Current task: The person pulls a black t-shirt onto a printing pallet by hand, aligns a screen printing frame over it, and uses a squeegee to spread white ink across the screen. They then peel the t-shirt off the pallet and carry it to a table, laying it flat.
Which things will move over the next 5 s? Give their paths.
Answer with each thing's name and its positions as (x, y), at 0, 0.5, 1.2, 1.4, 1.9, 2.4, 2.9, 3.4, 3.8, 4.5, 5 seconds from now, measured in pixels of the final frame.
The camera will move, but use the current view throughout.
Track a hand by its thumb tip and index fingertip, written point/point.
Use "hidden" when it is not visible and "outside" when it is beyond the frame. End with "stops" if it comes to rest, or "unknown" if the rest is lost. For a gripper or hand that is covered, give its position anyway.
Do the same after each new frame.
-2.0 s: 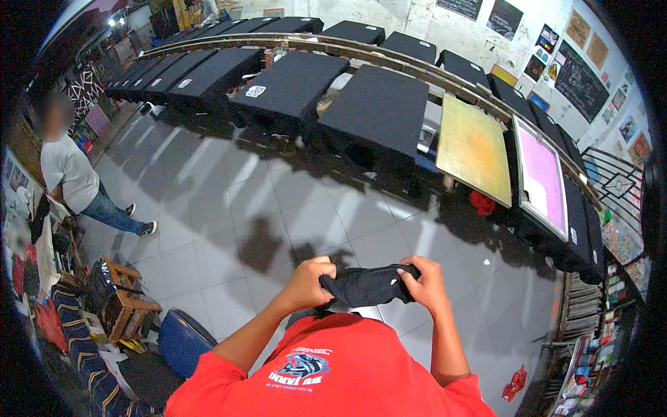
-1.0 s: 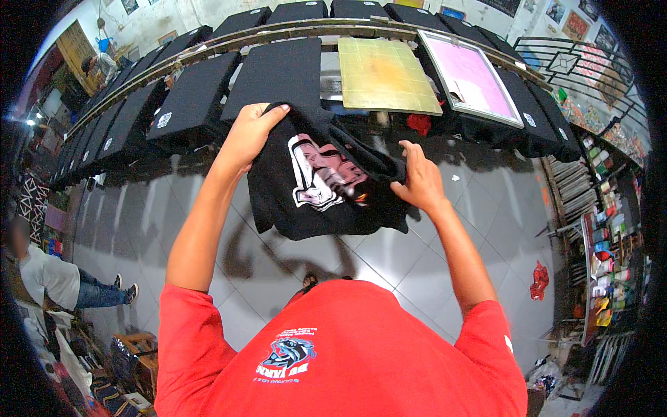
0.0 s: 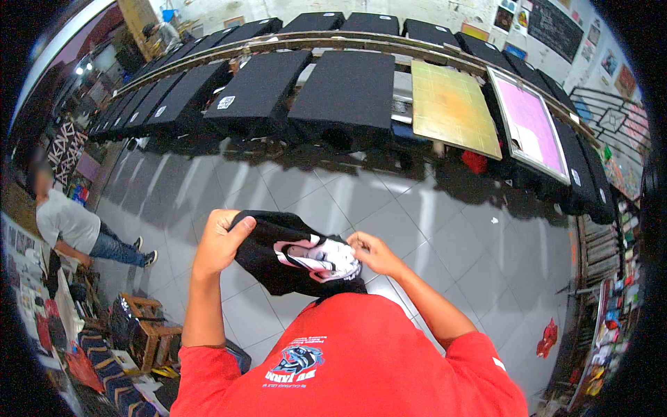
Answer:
black t-shirt with printed graphic: (296, 255) (332, 269) (374, 261) (382, 249) (409, 323) (357, 374) (343, 372) (344, 362) stops
left hand: (254, 220)/(260, 234) (291, 246)/(285, 253) (305, 229)/(288, 228) (308, 193)/(299, 188) (190, 393)/(194, 388) (351, 292)/(347, 291) (320, 286)/(316, 285) (303, 181)/(305, 183) (330, 141)/(329, 141) (332, 145)/(333, 148) (330, 127)/(327, 111)
right hand: (352, 252)/(352, 250) (403, 270)/(405, 266) (468, 234)/(478, 231) (477, 223)/(485, 210) (544, 368)/(541, 366) (414, 303)/(415, 302) (406, 297)/(409, 300) (360, 188)/(355, 190) (345, 140)/(346, 140) (350, 146)/(349, 147) (334, 121)/(340, 106)

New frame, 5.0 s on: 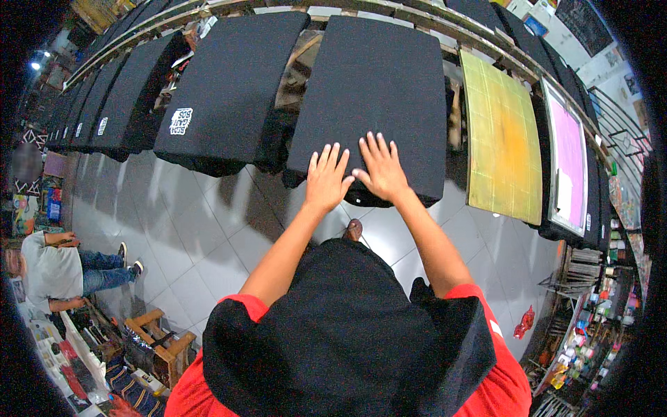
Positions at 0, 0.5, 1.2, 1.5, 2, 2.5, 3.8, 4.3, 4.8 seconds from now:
black t-shirt with printed graphic: (346, 334) (346, 334) (315, 303) (308, 316) (384, 385) (401, 404) (417, 415) (496, 348) (513, 272)
left hand: (351, 177)/(346, 151) (325, 173)/(306, 147) (248, 315)/(258, 307) (197, 335)/(191, 324) outside (395, 338)/(394, 322) (393, 385)/(389, 382) (435, 334)/(426, 331) (462, 237)/(452, 232)
right hand: (358, 169)/(366, 141) (379, 179)/(389, 150) (384, 263)/(376, 267) (421, 296)/(429, 285) (530, 409)/(530, 403) (437, 315)/(434, 301) (495, 367)/(496, 359) (523, 330)/(525, 325) (542, 256)/(544, 253)

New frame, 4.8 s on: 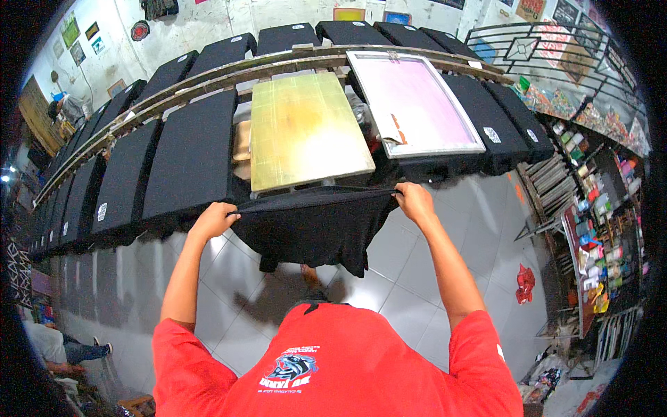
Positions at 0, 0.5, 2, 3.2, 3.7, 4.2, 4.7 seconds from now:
black t-shirt with printed graphic: (315, 224) (302, 170) (311, 160) (308, 173) (313, 167) (302, 164) (311, 147)
left hand: (239, 216)/(231, 217) (245, 167)/(245, 168) (257, 157)/(247, 159) (261, 158)/(246, 151) (272, 152)/(272, 137) (266, 137)/(266, 134) (266, 142)/(260, 130)
right hand: (395, 195)/(400, 192) (373, 153)/(375, 148) (377, 164)/(380, 163) (381, 172)/(376, 172) (371, 163)/(374, 161) (356, 135)/(356, 134) (347, 116)/(350, 106)

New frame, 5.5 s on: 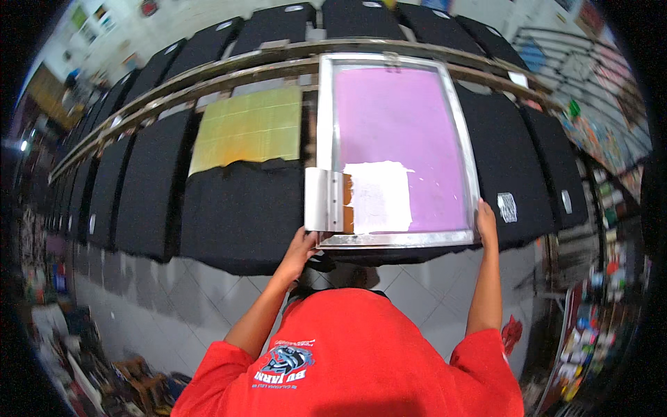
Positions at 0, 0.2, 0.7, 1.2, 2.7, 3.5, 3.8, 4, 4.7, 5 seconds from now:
black t-shirt with printed graphic: (245, 214) (245, 214) (245, 214) (245, 214) (245, 214) (245, 214) (245, 214) (245, 214) (502, 185) (505, 189)
pink screen printing frame: (396, 151) (400, 152) (398, 146) (379, 148) (379, 151) (381, 154) (380, 139) stops
metal-handled squeegee: (327, 200) (331, 198) (325, 200) (327, 216) (303, 219) (292, 217) (327, 216) stops
left hand: (312, 230)/(316, 227) (330, 222)/(330, 219) (325, 225)/(322, 220) (328, 240)/(323, 233) (299, 243)/(294, 242) (286, 251)/(280, 243) (354, 283)/(339, 275) (491, 268)/(490, 254) (521, 170)/(514, 157) (518, 162)/(513, 156)
right hand: (481, 201)/(478, 203) (484, 201)/(478, 202) (498, 193)/(491, 198) (479, 174)/(466, 178) (462, 194)/(452, 197) (464, 202)/(465, 195) (507, 251)/(507, 243) (526, 270)/(526, 264) (571, 214)/(568, 212) (564, 186)/(561, 185)

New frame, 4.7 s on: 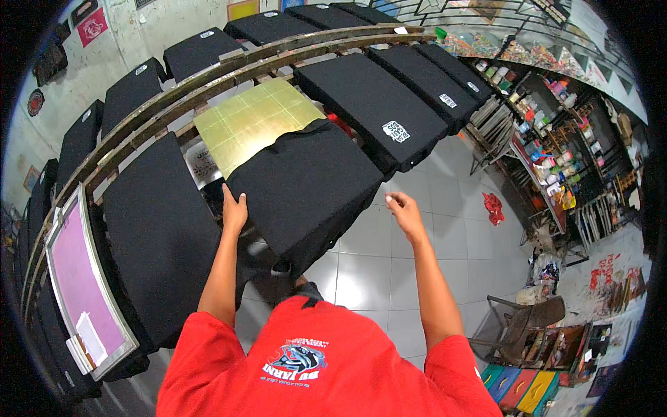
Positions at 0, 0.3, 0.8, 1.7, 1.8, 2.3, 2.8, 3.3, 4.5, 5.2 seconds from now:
black t-shirt with printed graphic: (304, 193) (307, 186) (304, 184) (279, 166) (278, 166) (274, 164) (276, 166) (276, 173) (299, 169) (309, 179)
left hand: (242, 195)/(224, 184) (228, 189)/(222, 185) (212, 206)/(217, 209) (195, 141)/(193, 145) (193, 140)/(192, 143) (176, 119)/(177, 121) (193, 126)/(195, 129) (190, 122)/(190, 128) (305, 254)/(302, 254) (320, 282)/(316, 279)
right hand: (387, 198)/(385, 196) (366, 151)/(363, 151) (328, 133)/(324, 137) (291, 94)/(295, 95) (290, 91)/(293, 92) (287, 66)/(290, 67) (277, 82)/(281, 86) (283, 77)/(286, 79) (375, 191)/(381, 196) (391, 217)/(397, 221)

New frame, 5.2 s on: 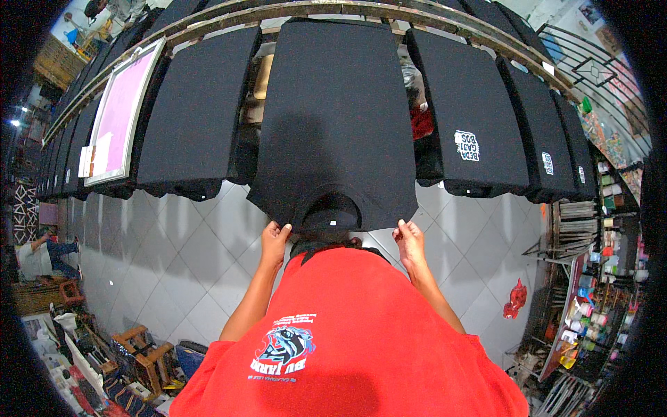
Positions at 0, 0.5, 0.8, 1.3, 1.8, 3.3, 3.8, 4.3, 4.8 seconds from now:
black t-shirt with printed graphic: (337, 125) (335, 111) (335, 111) (337, 101) (333, 100) (332, 109) (334, 117) stops
left hand: (290, 224)/(290, 219) (277, 217)/(273, 213) (253, 138)/(248, 136) (272, 55)/(271, 62) (283, 26)/(284, 29) (308, 188)/(311, 186) (300, 184)/(300, 185) (295, 207)/(295, 202) (292, 208)/(290, 205)
right hand: (401, 220)/(404, 228) (413, 209)/(412, 211) (424, 143)/(425, 144) (396, 57)/(401, 59) (387, 29)/(388, 30) (383, 182)/(383, 183) (382, 187)/(387, 196) (383, 201)/(389, 208) (380, 205)/(381, 208)

